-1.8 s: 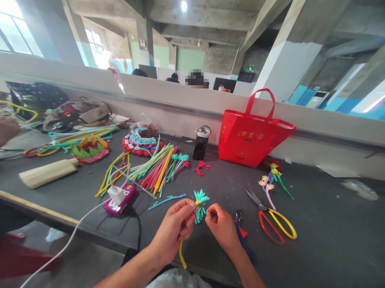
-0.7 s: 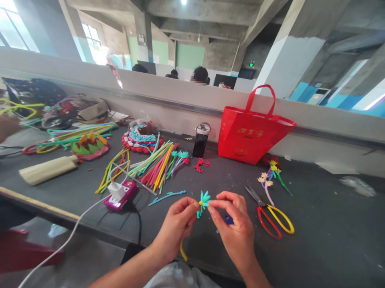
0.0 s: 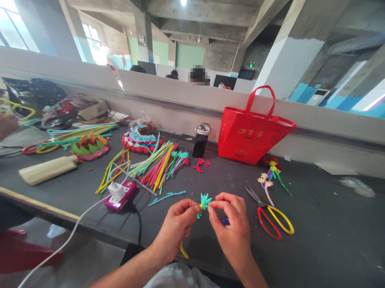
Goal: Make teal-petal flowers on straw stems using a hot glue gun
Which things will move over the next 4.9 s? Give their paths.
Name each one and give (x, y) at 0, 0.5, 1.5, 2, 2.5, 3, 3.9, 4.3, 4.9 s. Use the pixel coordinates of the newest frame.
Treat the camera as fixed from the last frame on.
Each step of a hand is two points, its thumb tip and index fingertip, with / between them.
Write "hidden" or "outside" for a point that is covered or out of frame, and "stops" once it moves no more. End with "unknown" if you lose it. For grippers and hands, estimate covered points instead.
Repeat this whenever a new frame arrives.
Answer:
teal flower on yellow stem: (201, 206) (201, 205) (194, 197) (195, 196) (191, 196) (194, 196) (192, 195) (196, 195) (200, 197)
blue hot glue gun: (226, 222) (226, 222) (226, 222) (226, 222) (233, 222) (233, 222) (244, 219) (249, 220) (230, 222)
left hand: (201, 207)/(196, 215) (201, 204)/(195, 212) (196, 200)/(194, 208) (195, 199)/(194, 205) (192, 198)/(190, 205) (194, 198)/(192, 205) (192, 195)/(190, 202) (196, 195)/(195, 203) (200, 197)/(197, 206)
right hand: (213, 208)/(211, 207) (212, 206)/(211, 202) (224, 221)/(221, 221) (223, 225)/(221, 225) (228, 227)/(234, 218) (230, 230)/(239, 220) (249, 233)/(249, 226) (239, 241)/(236, 226) (220, 246)/(218, 228)

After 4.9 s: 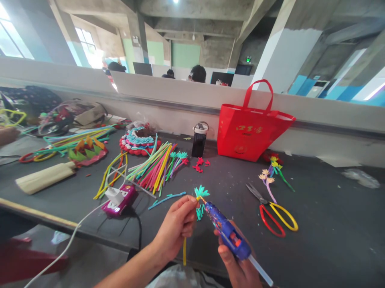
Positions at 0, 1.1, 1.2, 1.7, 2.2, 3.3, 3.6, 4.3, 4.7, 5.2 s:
teal flower on yellow stem: (198, 199) (198, 199) (198, 199) (199, 199) (198, 197) (195, 200) (193, 199) (199, 200) (204, 205) (204, 205)
blue hot glue gun: (226, 230) (225, 228) (226, 228) (229, 230) (240, 218) (232, 217) stops
small teal petal: hidden hidden hidden hidden hidden hidden hidden (218, 208) (208, 203) (208, 203)
left hand: (199, 200)/(196, 209) (197, 199)/(196, 209) (197, 200)/(195, 209) (197, 199)/(196, 209) (198, 199)/(198, 207) (193, 200)/(193, 210) (192, 200)/(192, 210) (199, 201)/(197, 211) (204, 205)/(201, 214) (203, 207)/(201, 215)
right hand: (221, 249)/(219, 230) (220, 243)/(218, 240) (219, 243)/(218, 240) (219, 244)/(219, 245) (232, 221)/(241, 220) (210, 206)/(208, 206) (208, 204)/(205, 208) (223, 206)/(218, 203) (214, 205)/(211, 204) (215, 204)/(212, 204)

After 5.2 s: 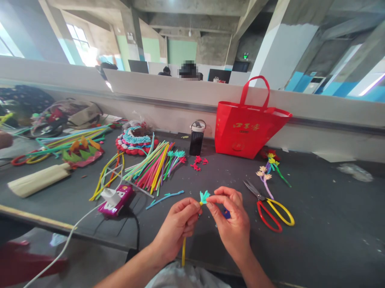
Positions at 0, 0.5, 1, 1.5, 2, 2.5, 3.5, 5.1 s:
teal flower on yellow stem: (201, 204) (201, 205) (202, 206) (201, 207) (201, 205) (195, 199) (192, 197) (190, 197)
blue hot glue gun: (227, 214) (227, 214) (227, 214) (227, 214) (227, 214) (227, 214) (227, 214) (225, 241)
left hand: (200, 205)/(198, 214) (200, 208)/(198, 216) (200, 208)/(199, 216) (200, 209)/(198, 216) (200, 207)/(198, 215) (197, 203)/(192, 210) (193, 199)/(194, 206) (190, 200)/(191, 206)
right hand: (211, 203)/(209, 203) (210, 203)/(209, 203) (212, 204)/(210, 205) (211, 204)/(210, 205) (212, 204)/(211, 201) (220, 211)/(218, 207) (212, 219)/(209, 220) (228, 269)/(219, 236)

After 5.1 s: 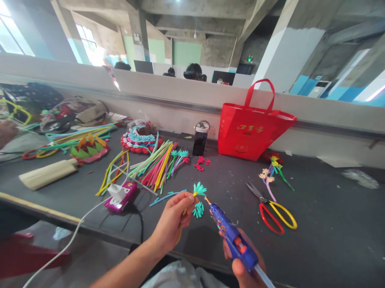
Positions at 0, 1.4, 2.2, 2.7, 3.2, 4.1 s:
blue hot glue gun: (232, 235) (222, 221) (224, 220) (227, 223) (243, 223) (229, 209)
right hand: (232, 266)/(222, 234) (223, 248)/(220, 243) (224, 248)/(221, 247) (228, 249)/(224, 239) (231, 241)/(235, 227) (210, 214)/(206, 212)

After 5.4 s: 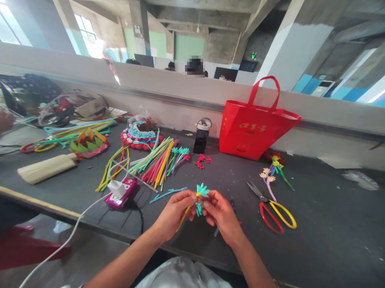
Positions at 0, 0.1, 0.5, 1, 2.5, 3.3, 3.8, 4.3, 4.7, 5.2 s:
teal flower on yellow stem: (198, 195) (198, 196) (189, 188) (195, 193) (198, 194) (198, 199) (199, 200) stops
small teal petal: hidden hidden (201, 209) (207, 202) (201, 204) (204, 198) (204, 199) (203, 199) (202, 199) hidden
left hand: (198, 198)/(199, 203) (198, 199)/(199, 205) (191, 192)/(190, 196) (196, 194)/(196, 202) (202, 198)/(195, 209) (199, 202)/(196, 212) (199, 204)/(198, 214) stops
right hand: (204, 202)/(205, 199) (203, 203)/(204, 200) (202, 210)/(203, 204) (211, 207)/(211, 202) (205, 211)/(201, 208) (211, 198)/(209, 199) stops

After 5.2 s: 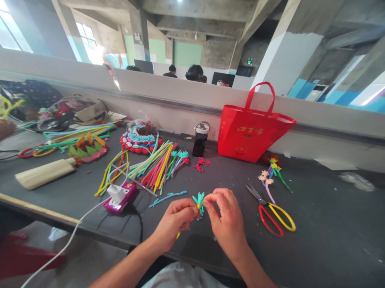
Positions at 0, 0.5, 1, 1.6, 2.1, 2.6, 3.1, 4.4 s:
teal flower on yellow stem: (199, 206) (195, 199) (193, 197) (193, 198) (186, 199) (191, 194) (195, 194) (195, 193)
blue hot glue gun: (228, 218) (228, 218) (228, 218) (228, 226) (238, 225) hidden hidden (224, 219)
left hand: (198, 211)/(198, 220) (195, 201)/(196, 211) (195, 200)/(198, 206) (193, 204)/(195, 207) (186, 199)/(190, 207) (192, 195)/(195, 201) (197, 193)/(198, 201) (197, 194)/(198, 202)
right hand: (208, 200)/(207, 203) (221, 199)/(220, 194) (224, 219)/(220, 215) (228, 234)/(236, 222) (242, 233)/(241, 227) unknown

